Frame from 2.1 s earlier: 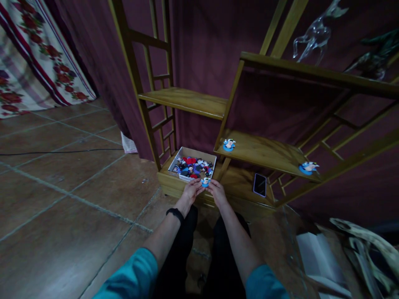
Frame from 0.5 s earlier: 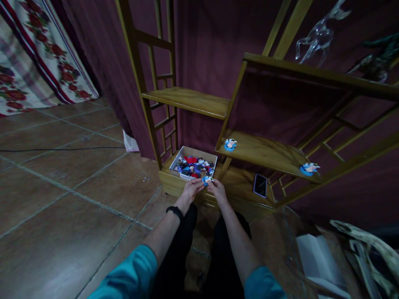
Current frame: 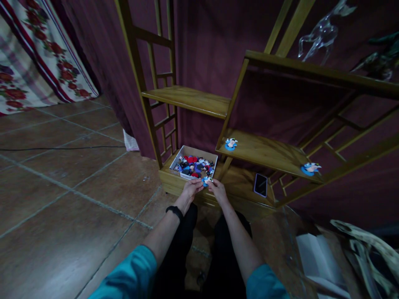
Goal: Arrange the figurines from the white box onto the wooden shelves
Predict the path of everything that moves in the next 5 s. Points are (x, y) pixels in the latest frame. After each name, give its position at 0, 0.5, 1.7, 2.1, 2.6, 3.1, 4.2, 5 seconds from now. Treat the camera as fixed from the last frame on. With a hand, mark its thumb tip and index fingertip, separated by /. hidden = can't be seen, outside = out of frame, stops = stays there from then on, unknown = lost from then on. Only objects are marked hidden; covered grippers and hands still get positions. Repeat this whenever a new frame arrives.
black-and-white figurine on a blue base: (207, 180) (208, 181) (214, 189) (214, 191) (214, 189) stops
left hand: (204, 183)/(202, 181) (205, 184)/(204, 179) (216, 197)/(215, 191) (214, 197)/(212, 189) (213, 192)/(213, 188) (217, 197)/(215, 188) (212, 201)/(224, 192) (212, 196)/(214, 185)
right hand: (208, 182)/(207, 181) (209, 182)/(208, 181) (215, 195)/(214, 190) (215, 196)/(215, 188) (217, 192)/(216, 189) (218, 192)/(218, 189) (221, 193)/(223, 190) (220, 192)/(220, 189)

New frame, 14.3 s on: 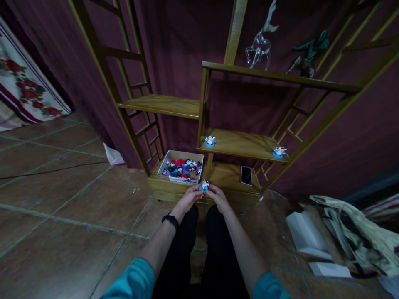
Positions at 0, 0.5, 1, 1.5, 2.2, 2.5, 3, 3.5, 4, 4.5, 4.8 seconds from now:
black-and-white figurine on a blue base: (204, 186) (205, 186) (205, 186) (204, 186) (206, 186) (206, 187) (207, 188) (207, 189) (207, 189) (215, 181) (228, 144)
right hand: (207, 191)/(205, 185) (206, 192)/(208, 186) (207, 191)/(209, 186) (209, 189)/(208, 184) (210, 188)/(208, 186) (210, 188)/(207, 186) (210, 189)/(207, 186) (209, 190)/(208, 185) (209, 190)/(208, 185) (217, 181)/(217, 175) (229, 142)/(230, 137)

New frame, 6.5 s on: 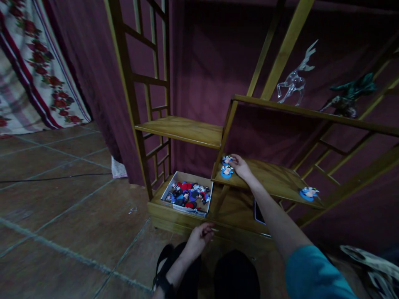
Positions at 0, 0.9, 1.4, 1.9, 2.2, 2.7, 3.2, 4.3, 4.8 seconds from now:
round blue figurine base: hidden hidden hidden hidden hidden (180, 195) (185, 185) (173, 178) (171, 177)
left hand: (215, 234)/(216, 227) (169, 187)/(166, 183) (167, 183)/(164, 180) (167, 181)/(166, 179) (167, 180)/(166, 178) (169, 181)/(169, 178) (185, 181)/(184, 182) (172, 180)/(170, 178) (171, 179)/(170, 177)
right hand: (231, 161)/(231, 156) (186, 196)/(181, 193) (182, 196)/(180, 193) (181, 194)/(182, 194) (179, 197)/(181, 192) (184, 195)/(182, 192) (189, 184)/(187, 184) (202, 197)/(199, 189) (199, 187)/(196, 185)

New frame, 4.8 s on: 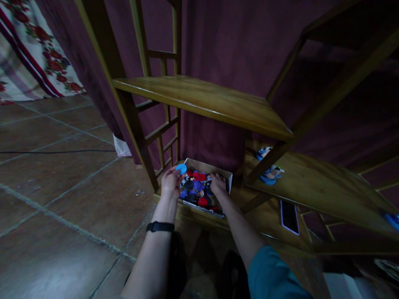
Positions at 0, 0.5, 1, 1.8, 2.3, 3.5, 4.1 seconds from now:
round blue figurine base: (181, 169) (192, 171) (216, 195) (225, 224) (225, 226) (227, 231) (228, 231)
small black-and-white figure piece: hidden (210, 189) (235, 223) (240, 223) (234, 220) stops
left hand: (181, 172)/(179, 167) (192, 174)/(189, 169) (217, 198)/(214, 193) (223, 225)/(222, 219) (226, 226)/(224, 223) (225, 225)/(222, 226) (225, 227)/(223, 228)
right hand: (214, 180)/(211, 176) (211, 192)/(208, 186) (241, 220)/(235, 218) (239, 224)/(236, 220) (230, 222)/(231, 215) (230, 228)/(227, 218) (231, 227)/(228, 217)

